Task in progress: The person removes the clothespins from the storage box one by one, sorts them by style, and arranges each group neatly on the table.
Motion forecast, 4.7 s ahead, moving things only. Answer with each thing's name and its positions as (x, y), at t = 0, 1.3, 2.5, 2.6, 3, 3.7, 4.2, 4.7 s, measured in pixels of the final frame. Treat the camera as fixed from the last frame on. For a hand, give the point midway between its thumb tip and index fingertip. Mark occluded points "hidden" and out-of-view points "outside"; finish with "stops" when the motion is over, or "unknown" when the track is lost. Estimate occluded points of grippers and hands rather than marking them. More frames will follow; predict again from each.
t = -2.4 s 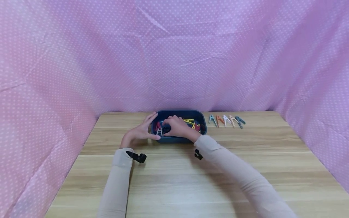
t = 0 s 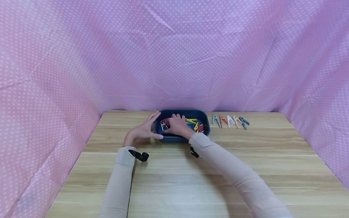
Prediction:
pale pink clothespin: (164, 126) (167, 128) (170, 125) (170, 125) (174, 126) (184, 124) (199, 120) (220, 120)
right hand: (164, 131) (168, 131) (173, 125) (173, 125) (177, 126) (187, 125) (204, 122) (224, 122)

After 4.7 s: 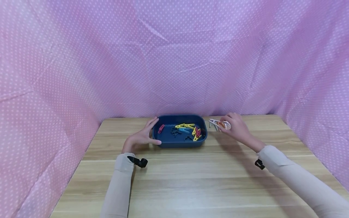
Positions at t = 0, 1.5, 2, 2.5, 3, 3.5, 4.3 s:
pale pink clothespin: (216, 123) (249, 119) (251, 122) stops
right hand: (221, 125) (253, 123) (254, 125) (252, 127) (251, 128) (251, 127) (250, 124)

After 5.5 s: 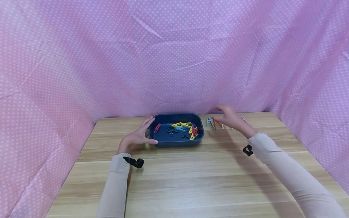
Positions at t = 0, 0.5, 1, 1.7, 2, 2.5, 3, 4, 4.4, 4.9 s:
right hand: (212, 114) (194, 119) (183, 125) (181, 130) stops

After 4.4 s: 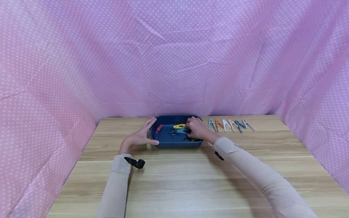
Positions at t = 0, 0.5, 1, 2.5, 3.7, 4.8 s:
bright blue clothespin: (182, 131) (181, 131) (182, 129) (183, 126) (208, 121) (223, 128)
right hand: (185, 133) (184, 133) (183, 130) (185, 129) (211, 125) (228, 132)

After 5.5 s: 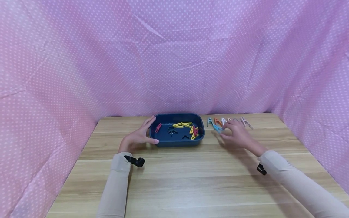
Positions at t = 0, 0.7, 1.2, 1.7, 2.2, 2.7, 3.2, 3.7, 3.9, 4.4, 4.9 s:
bright blue clothespin: (218, 128) (214, 130) (214, 131) (213, 133) (212, 134) (211, 134) (209, 134) stops
right hand: (221, 133) (218, 133) (217, 135) (216, 136) (215, 137) (213, 138) (212, 139) (211, 140) (211, 140) (209, 137) (208, 126)

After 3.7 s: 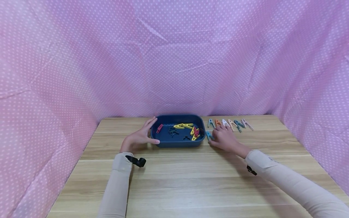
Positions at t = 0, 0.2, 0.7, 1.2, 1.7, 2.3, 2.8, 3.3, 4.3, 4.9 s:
red clothespin: (197, 132) (197, 132) (197, 132) (197, 132) (197, 132) (195, 132) (193, 132) (192, 131) (191, 124) (210, 119)
right hand: (212, 141) (212, 141) (210, 138) (209, 127) (197, 127) (194, 131) (193, 134) (191, 133) (191, 126) (210, 121)

